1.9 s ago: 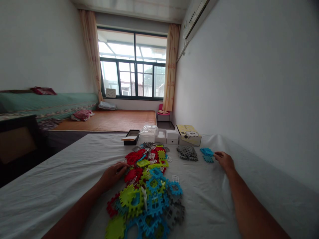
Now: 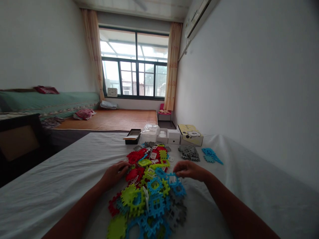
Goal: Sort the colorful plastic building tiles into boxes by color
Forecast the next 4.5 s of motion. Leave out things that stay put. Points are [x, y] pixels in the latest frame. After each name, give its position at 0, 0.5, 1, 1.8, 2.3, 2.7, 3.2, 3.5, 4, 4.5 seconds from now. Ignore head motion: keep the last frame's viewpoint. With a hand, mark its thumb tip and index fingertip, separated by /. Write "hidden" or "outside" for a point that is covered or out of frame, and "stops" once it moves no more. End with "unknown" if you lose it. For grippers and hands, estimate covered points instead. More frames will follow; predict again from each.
blue frame tile: [172, 179] [214, 155] [215, 156] [216, 159] [216, 159] hidden hidden hidden hidden hidden
blue tile with round opening: [178, 189] [178, 189] [178, 189] [178, 188] [183, 175] [210, 153] [213, 153] [213, 154] hidden hidden
blue window tile: hidden hidden hidden hidden [161, 173] [161, 173] [161, 173] [161, 173] [161, 172] [188, 152]
right hand: [178, 176]/[174, 173] [214, 150]/[214, 151] unknown

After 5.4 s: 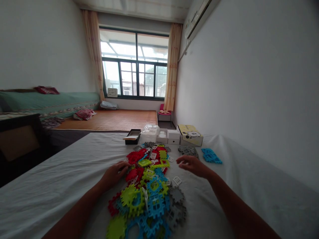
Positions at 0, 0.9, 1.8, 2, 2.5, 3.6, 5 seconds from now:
blue frame tile: [155, 186] [166, 171] [210, 155] [208, 154] [207, 153] hidden hidden
blue frame tile: hidden hidden [169, 177] [169, 177] [169, 177] [194, 150] [207, 157]
right hand: [182, 166]/[178, 162] [172, 181]/[167, 161] [217, 155]/[213, 152] [215, 159]/[208, 156] [214, 159]/[206, 152] [197, 151]/[196, 147] [205, 158]/[204, 155]

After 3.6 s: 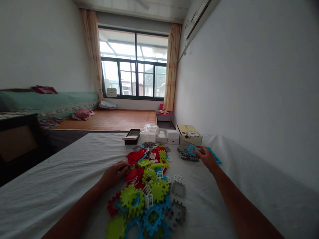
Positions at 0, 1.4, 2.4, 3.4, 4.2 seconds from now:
blue frame tile: [193, 150] [206, 157] [208, 157] hidden hidden
blue plastic tile: [164, 201] [164, 201] [164, 201] [164, 191] [211, 153]
right hand: [196, 150]/[195, 147] [204, 158]/[203, 154] [166, 174]/[164, 167] [171, 198]/[164, 186] [214, 151]/[217, 152]

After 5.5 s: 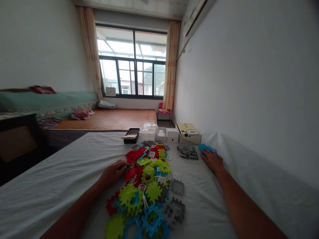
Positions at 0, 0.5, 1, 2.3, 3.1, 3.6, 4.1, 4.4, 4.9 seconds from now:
blue lattice tile: [160, 173] [160, 173] [161, 172] [210, 151] [204, 144] [152, 168] [189, 144] [210, 153] [206, 156]
left hand: [127, 167]/[130, 166] [127, 167]/[130, 167] [127, 167]/[130, 167] [127, 167]/[130, 167] [127, 166]/[130, 166] [144, 174]/[147, 161] [136, 169]/[140, 166] [133, 170]/[138, 167] [133, 216]/[147, 196]
right hand: [203, 156]/[202, 151] [173, 170]/[170, 170] [166, 176]/[161, 174] [217, 151]/[214, 149] [209, 146]/[208, 145] [164, 174]/[159, 174] [194, 150]/[192, 148] [216, 152]/[214, 151] [177, 164]/[175, 163]

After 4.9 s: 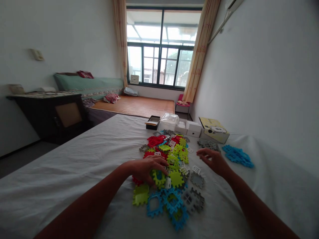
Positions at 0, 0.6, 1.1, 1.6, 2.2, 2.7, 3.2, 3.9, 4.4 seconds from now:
blue frame tile: [172, 199] [178, 166] [246, 150] [238, 154] hidden hidden hidden hidden hidden
blue plastic tile: hidden hidden hidden [149, 158] [149, 158] [147, 159] [172, 167] hidden hidden
solid blue tile: hidden hidden hidden hidden [143, 167] [143, 167] [143, 167] [143, 167] [147, 158]
lime green frame tile: [159, 176] [153, 149] [155, 151] [143, 154] [147, 149] hidden hidden hidden hidden
left hand: [156, 189]/[170, 177] [151, 153]/[156, 145] [149, 156]/[161, 146] [146, 145]/[150, 142] [149, 153]/[153, 146] [146, 167]/[150, 160] [169, 167]/[171, 164] [151, 144]/[153, 144] [147, 166]/[151, 156]
right hand: [200, 156]/[197, 155] [186, 168]/[181, 166] [248, 148]/[250, 152] unknown

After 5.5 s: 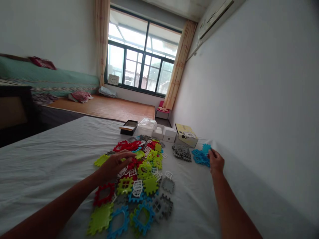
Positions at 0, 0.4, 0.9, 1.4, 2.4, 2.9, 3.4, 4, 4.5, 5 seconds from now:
solid blue tile: [206, 149] [209, 160] hidden hidden hidden hidden hidden hidden hidden hidden
blue plastic tile: hidden hidden [136, 153] [138, 157] [207, 160] hidden hidden hidden hidden hidden
blue square frame tile: [143, 217] [143, 217] [143, 217] [143, 217] [143, 217] [141, 190] [136, 162] [139, 158] [152, 168] hidden
left hand: [133, 159]/[137, 157] [125, 154]/[129, 152] [132, 161]/[138, 154] [133, 160]/[138, 157] [143, 213]/[153, 200] [140, 205]/[152, 186] [137, 166]/[138, 160] [136, 162]/[141, 157] [145, 174]/[153, 166] [140, 168]/[146, 166]
right hand: [207, 149]/[206, 147] [215, 158]/[215, 159] [204, 154]/[203, 148] [172, 158]/[170, 154] [214, 159]/[216, 158] [203, 156]/[202, 152] [189, 154]/[186, 150] [168, 163]/[163, 160] [155, 170]/[155, 165] unknown

